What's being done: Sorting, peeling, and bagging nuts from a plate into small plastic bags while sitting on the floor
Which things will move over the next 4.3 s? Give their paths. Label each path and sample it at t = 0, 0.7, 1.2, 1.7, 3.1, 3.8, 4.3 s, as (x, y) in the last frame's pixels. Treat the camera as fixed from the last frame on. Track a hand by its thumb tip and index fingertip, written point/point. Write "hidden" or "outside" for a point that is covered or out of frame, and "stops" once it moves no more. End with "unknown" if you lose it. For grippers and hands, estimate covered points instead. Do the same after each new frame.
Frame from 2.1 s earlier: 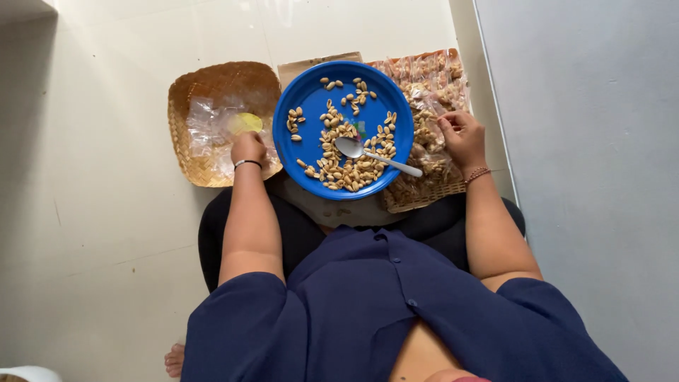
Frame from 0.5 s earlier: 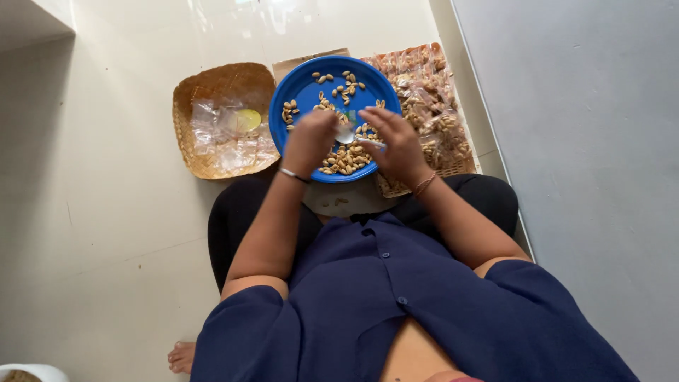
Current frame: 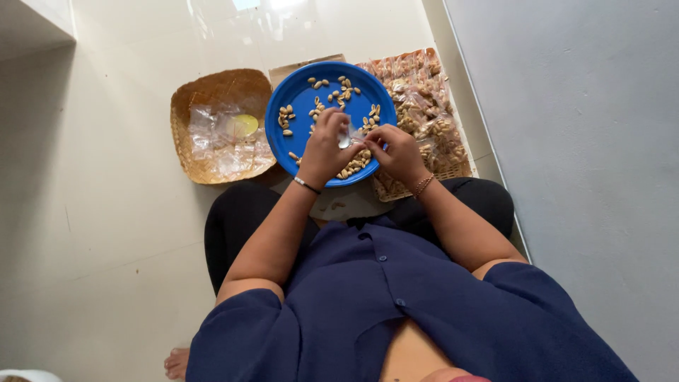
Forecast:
metal spoon: (346, 142) (346, 142) (346, 142) (346, 142) (346, 142) (382, 96) (352, 120)
small clear plastic bag: (352, 134) (359, 141) (361, 138) (360, 138) (320, 133) (302, 125) (304, 126)
left hand: (363, 143)/(348, 128) (360, 143)/(357, 145) (360, 147)/(352, 150) (356, 144)/(352, 146) (334, 127)/(326, 128) (314, 118)/(307, 119) (313, 118)/(308, 121)
right hand: (364, 142)/(367, 139) (361, 147)/(365, 147) (372, 139)/(361, 142) (368, 147)/(364, 145) (385, 150)/(400, 138) (422, 94)/(414, 97) (381, 112)/(376, 113)

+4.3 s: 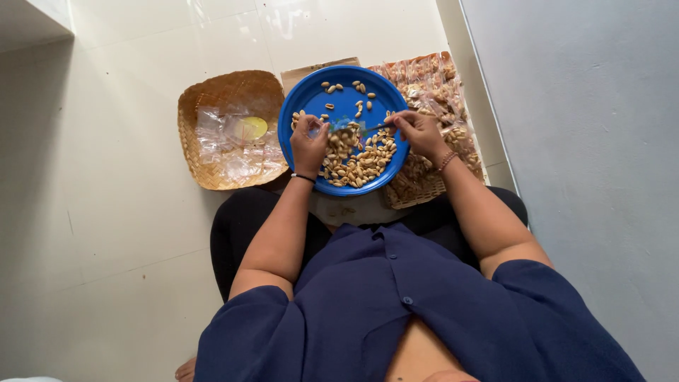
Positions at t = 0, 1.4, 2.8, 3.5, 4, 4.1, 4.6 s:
metal spoon: (369, 128) (427, 89) (381, 116) (415, 136) (396, 149) (406, 138) (394, 130)
small clear plastic bag: (316, 129) (339, 107) (353, 118) (335, 128) (344, 128) (343, 127) (360, 138)
left hand: (325, 122)/(320, 125) (352, 104)/(344, 105) (361, 111)/(358, 113) (354, 123)/(341, 127) (352, 124)/(342, 125) (353, 127)/(342, 128) (366, 138)/(363, 131)
right hand: (396, 118)/(390, 118) (468, 67)/(455, 78) (400, 104)/(399, 108) (437, 117)/(433, 122) (425, 127)/(415, 135) (438, 119)/(427, 127) (419, 113)/(413, 120)

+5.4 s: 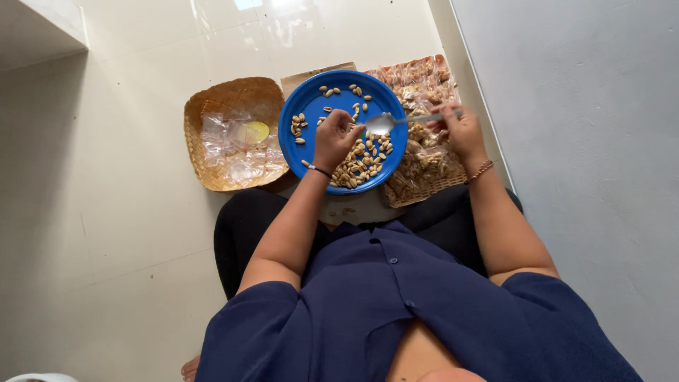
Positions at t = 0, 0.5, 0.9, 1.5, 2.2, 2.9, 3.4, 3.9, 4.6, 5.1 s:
metal spoon: (406, 120) (388, 145) hidden hidden (396, 116) (393, 149) (401, 126) (423, 81) (375, 111) (405, 124)
small clear plastic bag: (349, 127) (355, 126) (360, 132) (360, 138) (305, 138) (351, 170) (335, 116) (347, 103) (352, 120) (342, 125)
left hand: (365, 127)/(352, 124) (366, 139)/(369, 109) (385, 150)/(377, 110) (373, 147)/(369, 139) (320, 128)/(311, 133) (365, 182)/(360, 173) (358, 115)/(343, 117) (358, 99)/(351, 104) (366, 117)/(354, 119) (362, 125)/(349, 118)
right hand: (439, 108)/(432, 113) (407, 135)/(407, 125) (364, 140)/(364, 138) (366, 145)/(362, 143) (428, 121)/(426, 118) (408, 145)/(401, 144) (437, 113)/(430, 118) (468, 59)/(454, 67) (391, 94)/(385, 106) (432, 116)/(424, 117)

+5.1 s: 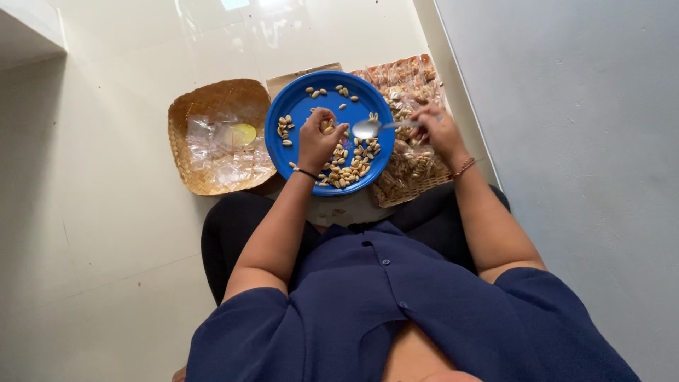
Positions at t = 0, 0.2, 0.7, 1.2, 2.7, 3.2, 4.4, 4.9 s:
metal spoon: (390, 125) (377, 143) (360, 160) stops
small clear plastic bag: (328, 126) (330, 125) (347, 135) (352, 143) (355, 146) (350, 147) (369, 140) (427, 98)
left hand: (348, 126)/(335, 119) (353, 123)/(344, 116) (368, 139)/(361, 121) (370, 157)/(362, 128) (358, 154)/(360, 141) (366, 156)/(367, 136) (365, 157)/(359, 135) (234, 114)/(233, 111)
right hand: (417, 116)/(409, 117) (402, 139)/(397, 136) (394, 136)/(392, 128) (357, 142)/(356, 140) (359, 155)/(359, 145) (353, 151)/(357, 146) (378, 139)/(385, 138) (430, 100)/(434, 100)

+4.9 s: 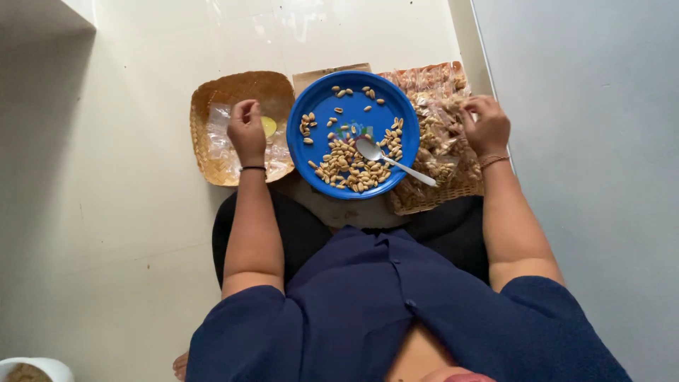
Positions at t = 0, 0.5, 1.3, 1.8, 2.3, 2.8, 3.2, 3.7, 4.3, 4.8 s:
small clear plastic bag: hidden (252, 143) (307, 94) (358, 118) (376, 127) (368, 133) (369, 147) (367, 149) (367, 148) (372, 162)
left hand: (260, 107)/(259, 103) (269, 151)/(269, 146) (299, 89)/(280, 64) (361, 121)/(352, 100) (369, 138)/(369, 138) (364, 144)/(364, 141) (367, 149)/(370, 147) (367, 155)/(365, 156) (369, 157)/(366, 157) (376, 166)/(380, 145)
right hand: (459, 110)/(464, 110) (452, 133)/(459, 134) (414, 122)/(406, 123) (370, 117)/(368, 106) (371, 145)/(371, 144) (368, 151)/(369, 144) (374, 150)/(372, 146) (376, 151)/(369, 151) (372, 159)/(367, 157) (374, 164)/(374, 163)

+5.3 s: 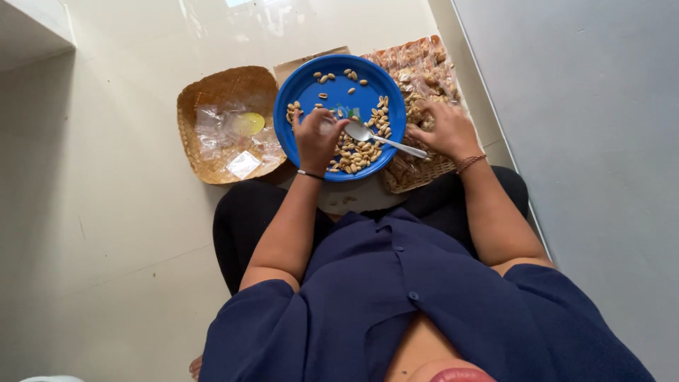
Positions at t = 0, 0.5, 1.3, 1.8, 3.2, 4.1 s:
metal spoon: (383, 140) (368, 143) (374, 135) (408, 99) (316, 122) (372, 122)
small clear plastic bag: (328, 125) (321, 118) (340, 122) (339, 99) (354, 106) (322, 127)
left hand: (350, 122)/(333, 120) (342, 109)/(327, 115) (359, 113)/(345, 118) (357, 95)/(345, 98) (369, 99)/(359, 98) (331, 120)/(323, 123)
right hand: (410, 136)/(420, 118) (408, 161)/(399, 140) (396, 119)/(388, 126) (471, 67)/(456, 79) (387, 66)/(395, 73) (414, 112)/(406, 119)

